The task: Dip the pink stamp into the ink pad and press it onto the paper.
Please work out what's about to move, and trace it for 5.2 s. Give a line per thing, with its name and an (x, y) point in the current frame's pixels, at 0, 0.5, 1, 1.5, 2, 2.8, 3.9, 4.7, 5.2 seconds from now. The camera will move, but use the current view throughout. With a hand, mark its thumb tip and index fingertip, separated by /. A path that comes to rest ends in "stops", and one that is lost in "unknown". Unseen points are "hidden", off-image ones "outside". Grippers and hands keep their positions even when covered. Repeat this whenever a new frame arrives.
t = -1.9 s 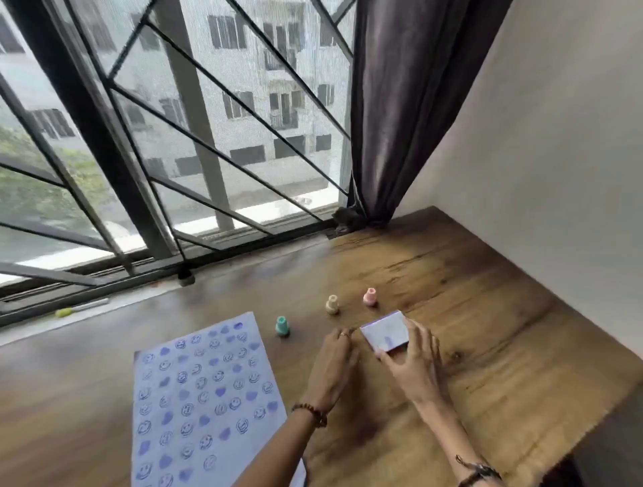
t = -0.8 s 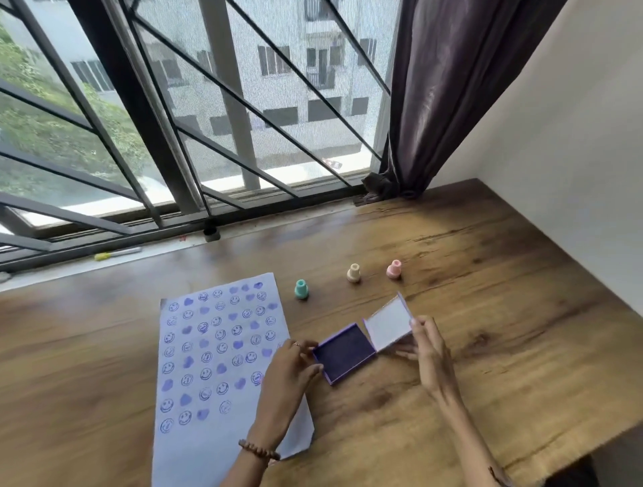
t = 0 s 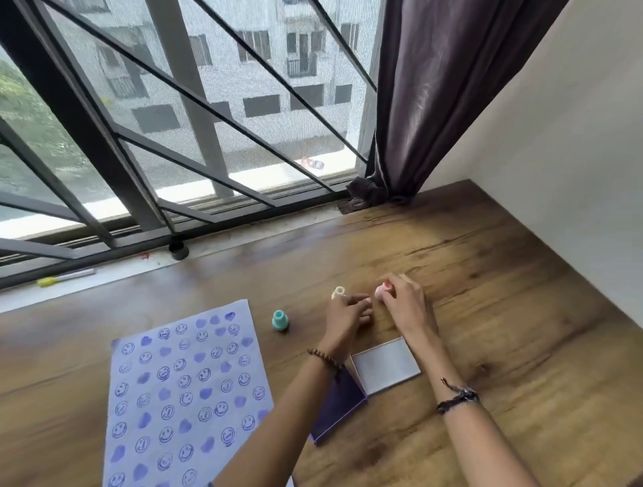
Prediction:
pink stamp: (383, 290) (343, 346) (332, 396) (316, 419) (314, 416) (202, 482) (274, 416) (300, 372) (306, 354)
pink stamp cap with yellow smiley: hidden (332, 345) (283, 373) (284, 377) (284, 377) (284, 377) (284, 377) (287, 365) (296, 351)
left hand: (370, 301)/(371, 300) (332, 346)/(337, 335) (288, 375)/(289, 354) (303, 430)/(298, 386) (303, 423)/(301, 384) outside/(145, 438) (191, 447)/(181, 397) (282, 373)/(294, 373) (294, 366)/(303, 349)
right hand: (382, 290)/(379, 281) (343, 339)/(337, 339) (326, 398)/(328, 392) (314, 429)/(311, 427) (314, 402)/(312, 408) outside (263, 422)/(264, 413) (292, 384)/(291, 366) (298, 360)/(303, 343)

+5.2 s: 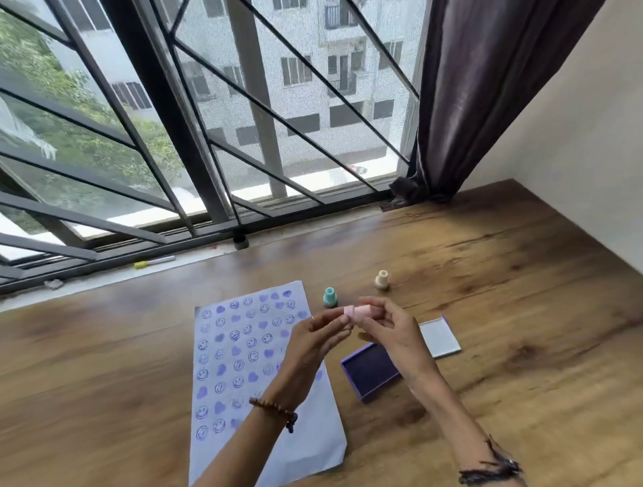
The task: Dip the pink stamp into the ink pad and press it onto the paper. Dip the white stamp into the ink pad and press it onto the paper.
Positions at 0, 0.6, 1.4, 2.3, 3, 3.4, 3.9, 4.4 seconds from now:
pink stamp: (357, 313) (434, 275) stops
white stamp: (382, 279) (382, 279) (381, 278) (384, 337) (376, 368) (363, 381) (360, 373) (294, 408)
stamp cap with red heart: hidden hidden hidden (337, 335) (336, 344) (335, 349) stops
left hand: (347, 320)/(354, 311) (430, 282)/(433, 277) (380, 294)/(392, 276) (344, 340)/(342, 328) (360, 387)/(348, 344) (359, 388)/(350, 347) (322, 397)/(312, 344) (280, 445)/(271, 376)
right hand: (351, 315)/(354, 304) (429, 276)/(434, 272) (383, 288)/(384, 278) (387, 330)/(380, 336) (376, 367)/(372, 365) (363, 382)/(357, 378) (356, 376)/(353, 371) (292, 405)/(294, 408)

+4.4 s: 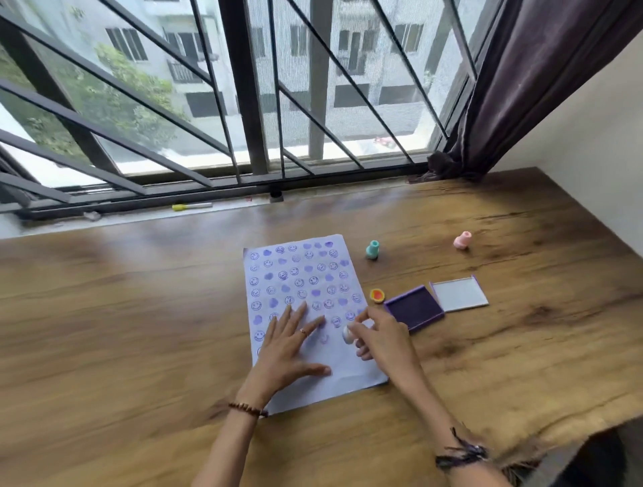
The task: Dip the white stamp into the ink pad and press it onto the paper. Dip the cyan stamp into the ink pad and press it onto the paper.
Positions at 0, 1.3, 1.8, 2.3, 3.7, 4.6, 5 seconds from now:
white stamp: (351, 333) (422, 295) (425, 293) (409, 292) (423, 253) (421, 242) (421, 242)
cyan stamp: (373, 249) (373, 249) (373, 249) (373, 249) (373, 249) (379, 250) (402, 265)
left hand: (331, 366)/(322, 310) (340, 317)/(339, 296) (378, 290)/(382, 279) (388, 297)/(392, 291) (416, 261)/(424, 252) (370, 253)/(378, 249) (392, 262)/(396, 258)
right hand: (351, 330)/(354, 331) (430, 286)/(427, 299) (428, 284)/(427, 296) (410, 290)/(411, 291) (417, 254)/(420, 248) (379, 259)/(382, 245) (397, 264)/(402, 264)

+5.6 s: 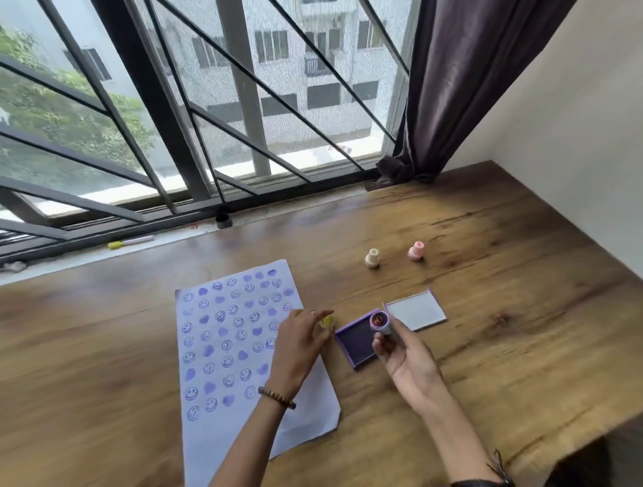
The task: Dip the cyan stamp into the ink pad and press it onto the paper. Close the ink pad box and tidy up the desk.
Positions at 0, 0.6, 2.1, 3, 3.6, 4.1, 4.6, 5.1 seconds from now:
cyan stamp: (381, 322) (385, 335) (294, 379) (355, 332) (371, 316) (346, 317) (333, 295) (319, 268)
left hand: (331, 321)/(334, 307) (368, 357)/(349, 313) (281, 424)/(250, 345) (299, 346)/(289, 305) (324, 317)/(326, 310) (329, 315)/(338, 305) (321, 307)/(322, 291) (322, 280)/(316, 271)
right hand: (388, 315)/(380, 315) (386, 338)/(379, 326) (293, 379)/(291, 366) (348, 337)/(347, 328) (364, 322)/(364, 316) (345, 324)/(339, 308) (331, 312)/(334, 296) (325, 279)/(322, 268)

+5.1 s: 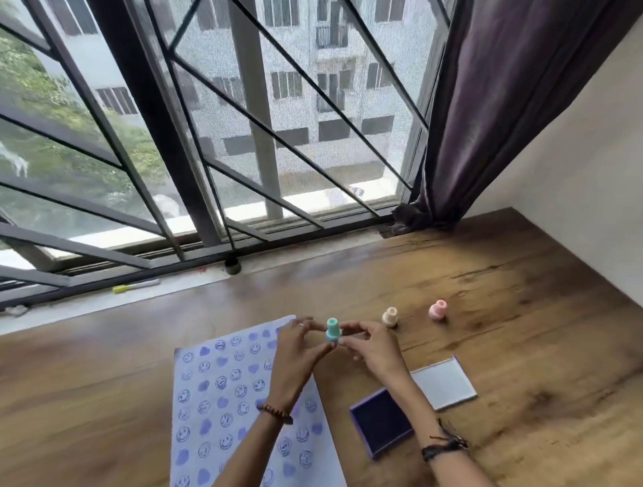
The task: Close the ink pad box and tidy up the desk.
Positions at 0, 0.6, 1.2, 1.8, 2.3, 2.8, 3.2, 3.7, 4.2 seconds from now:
purple ink pad base: (383, 421) (383, 421) (395, 406) (369, 416) (371, 418) (379, 415) (376, 411) (391, 400) (465, 354)
white ink pad lid: (442, 384) (442, 384) (434, 384) (398, 406) (386, 409) (387, 433) (382, 418) (391, 398) (465, 351)
left hand: (336, 343)/(329, 332) (348, 377)/(346, 364) (421, 420)/(400, 365) (358, 428)/(348, 378) (342, 426)/(340, 391) (345, 427)/(342, 398) (346, 428)/(342, 400) (383, 472)/(389, 421) (461, 414)/(463, 365)
right hand: (339, 342)/(335, 329) (387, 359)/(385, 356) (437, 402)/(463, 386) (393, 437)/(392, 433) (363, 436)/(388, 397) (363, 472)/(399, 431) (358, 449)/(392, 409) (398, 429)/(408, 403) (473, 376)/(483, 357)

